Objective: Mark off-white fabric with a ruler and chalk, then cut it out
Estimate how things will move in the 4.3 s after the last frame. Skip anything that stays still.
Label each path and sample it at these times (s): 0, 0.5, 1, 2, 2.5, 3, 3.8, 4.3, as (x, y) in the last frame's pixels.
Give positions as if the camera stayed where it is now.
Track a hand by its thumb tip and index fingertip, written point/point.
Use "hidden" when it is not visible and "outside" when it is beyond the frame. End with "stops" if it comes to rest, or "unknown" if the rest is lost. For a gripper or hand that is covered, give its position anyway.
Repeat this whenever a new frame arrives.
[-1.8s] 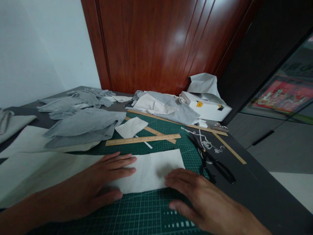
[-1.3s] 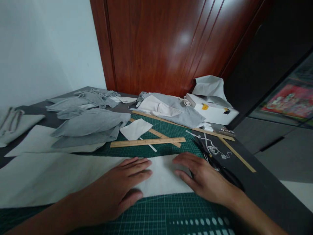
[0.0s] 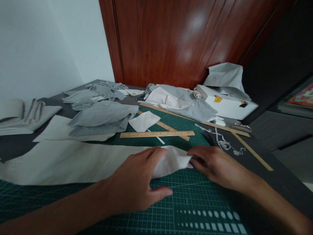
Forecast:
long off-white fabric strip: (90, 162) (90, 161) (91, 159) (126, 168) (122, 167) (122, 166) (134, 135) (106, 154)
rectangular off-white fabric piece: (60, 129) (60, 129) (60, 129) (60, 129) (60, 129) (60, 129) (85, 99) (127, 120)
gray fabric piece: (103, 117) (103, 117) (103, 117) (108, 116) (105, 111) (109, 106) stops
thin tapered white fabric scrap: hidden (176, 164) (176, 158) (189, 134) stops
left hand: (167, 189)/(167, 155) (157, 137)/(155, 148) (158, 147)/(153, 160) (108, 126)/(109, 118) (98, 81)/(97, 80) (126, 98)/(118, 91) (72, 82)/(65, 80) unknown
right hand: (189, 159)/(185, 162) (187, 165)/(179, 157) (188, 154)/(189, 159) (173, 183)/(168, 151) (167, 170)/(167, 160) (168, 165)/(168, 160) (151, 117)/(155, 100) (150, 140)/(153, 140)

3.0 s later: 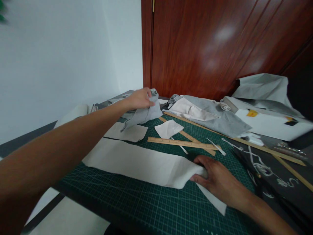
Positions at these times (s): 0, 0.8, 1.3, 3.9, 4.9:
long off-white fabric strip: (149, 166) (162, 139) (161, 130) stops
wooden ruler: (182, 144) hidden hidden (205, 134) (188, 171)
rectangular off-white fabric piece: (128, 133) (132, 106) (161, 127) (204, 188) (204, 188)
gray fabric piece: (146, 112) (136, 111) stops
pink tailor's chalk: (221, 174) (221, 174) (221, 174) (221, 174) (243, 169)
left hand: (158, 106)/(152, 100) (127, 94)/(124, 93) unknown
right hand: (193, 174)/(193, 169) (178, 125)/(183, 109) (182, 146)/(182, 147) unknown

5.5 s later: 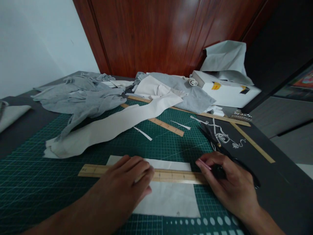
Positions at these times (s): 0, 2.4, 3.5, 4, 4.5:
wooden ruler: (154, 175) (148, 165) (146, 163) (143, 164) (140, 164)
pink tailor's chalk: (204, 164) hidden (193, 185) (173, 168) (156, 153)
left hand: (148, 183)/(156, 178) (155, 189)/(164, 179) (156, 193)/(162, 178) (156, 192)/(161, 175) (159, 200)/(159, 178)

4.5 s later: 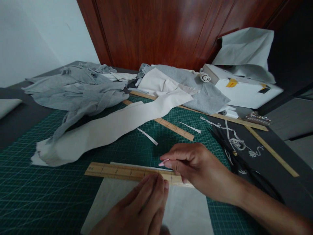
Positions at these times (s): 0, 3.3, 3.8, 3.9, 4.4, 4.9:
wooden ruler: (144, 174) hidden hidden hidden (153, 175) (153, 175)
pink tailor's chalk: (164, 163) (224, 155) (208, 163) (204, 161) (155, 161) (156, 160)
right hand: (165, 162)/(159, 170) (227, 156)/(227, 152) (209, 165)/(212, 163) (205, 162)/(206, 159) (156, 160)/(153, 164) (156, 160)/(154, 163)

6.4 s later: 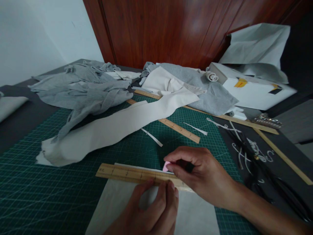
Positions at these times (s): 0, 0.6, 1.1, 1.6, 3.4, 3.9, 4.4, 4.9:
pink tailor's chalk: (167, 166) (167, 169) (166, 169) (166, 171) (206, 177) (212, 177) (218, 178) (231, 189)
right hand: (168, 165)/(163, 170) (167, 167)/(160, 170) (167, 168)/(160, 171) (169, 170)/(163, 175) (215, 177)/(204, 182) (219, 177)/(211, 183) (222, 178)/(217, 184) (239, 191)/(231, 195)

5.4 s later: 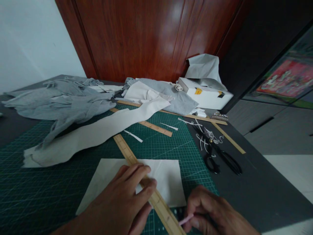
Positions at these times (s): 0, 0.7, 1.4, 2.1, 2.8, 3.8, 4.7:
wooden ruler: (146, 181) (152, 191) (154, 184) (166, 181) (170, 175) stops
pink tailor's chalk: (186, 220) (176, 211) (174, 193) (182, 189) (182, 188) (192, 180) (203, 172)
left hand: (148, 200)/(159, 188) (150, 209)/(161, 189) (145, 203)/(162, 201) (168, 212)/(176, 168) (174, 211)/(174, 161) (177, 212)/(175, 160) (177, 214)/(175, 161)
right hand: (187, 218)/(188, 224) (180, 211)/(168, 195) (180, 194)/(168, 188) (188, 191)/(177, 177) (186, 191)/(177, 175) (195, 183)/(191, 182) (207, 174)/(200, 177)

